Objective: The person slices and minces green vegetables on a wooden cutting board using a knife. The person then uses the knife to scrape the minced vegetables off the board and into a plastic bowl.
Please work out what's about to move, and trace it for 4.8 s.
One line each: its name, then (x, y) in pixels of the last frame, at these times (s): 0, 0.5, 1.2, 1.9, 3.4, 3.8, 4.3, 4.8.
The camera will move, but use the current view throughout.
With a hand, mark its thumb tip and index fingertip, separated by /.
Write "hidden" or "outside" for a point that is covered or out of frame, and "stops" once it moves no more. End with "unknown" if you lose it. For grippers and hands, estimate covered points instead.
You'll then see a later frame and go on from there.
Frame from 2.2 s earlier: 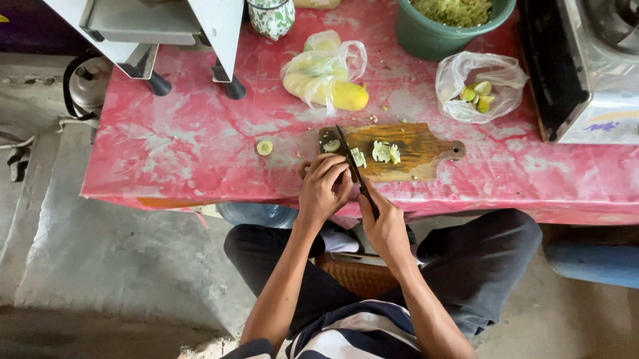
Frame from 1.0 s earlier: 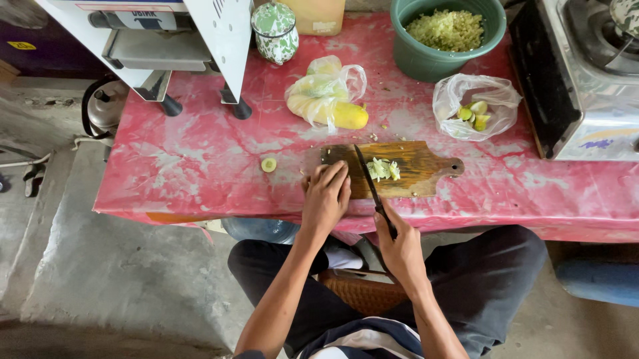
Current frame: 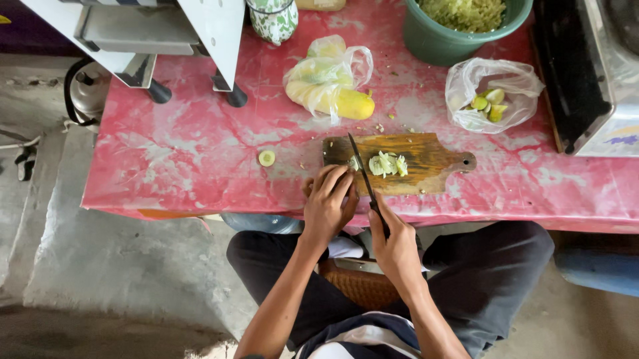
black-handled kitchen knife: (368, 185) (366, 183) (361, 179) (357, 189) (370, 202) (375, 209) (373, 201) (380, 196)
left hand: (354, 184)/(352, 171) (348, 184)/(350, 170) (349, 186)/(350, 174) (346, 185)/(347, 173) (361, 187)/(361, 170) (377, 197)/(370, 192) (313, 166)/(313, 154) (344, 193)/(347, 179)
right hand: (373, 216)/(378, 195) (370, 212)/(374, 190) (366, 211)/(372, 189) (363, 217)/(367, 195) (372, 230)/(379, 205) (373, 230)/(380, 203) (375, 229)/(378, 207) (382, 225)/(384, 204)

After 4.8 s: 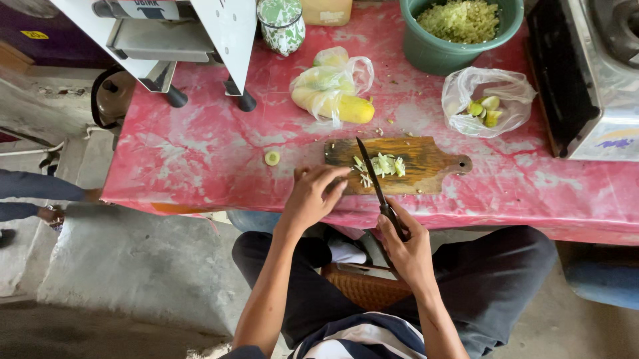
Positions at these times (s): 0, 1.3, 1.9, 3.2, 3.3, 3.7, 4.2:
black-handled kitchen knife: (379, 191) (378, 195) (373, 198) (363, 180) (364, 179) (361, 179) (360, 182)
round cucumber end piece: (273, 158) (350, 166) stops
left hand: (345, 188)/(348, 174) (350, 175)/(346, 161) (350, 176)/(346, 168) (349, 175)/(349, 170) (347, 174)/(347, 168) stops
right hand: (380, 219)/(384, 199) (381, 225)/(387, 204) (375, 224)/(382, 203) (366, 206)/(372, 187) stops

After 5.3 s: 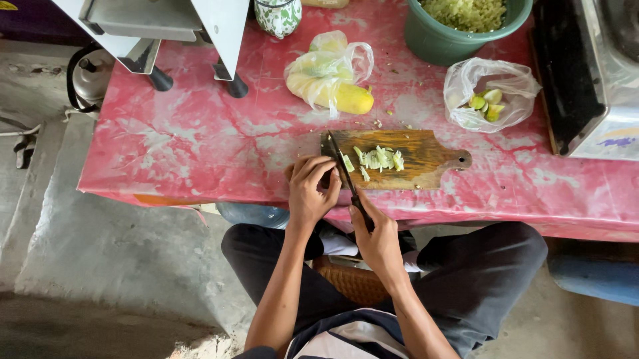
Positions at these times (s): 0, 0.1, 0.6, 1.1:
left hand: (336, 171)/(334, 164) (335, 171)/(333, 162) (336, 172)/(337, 158) (334, 168)/(330, 150)

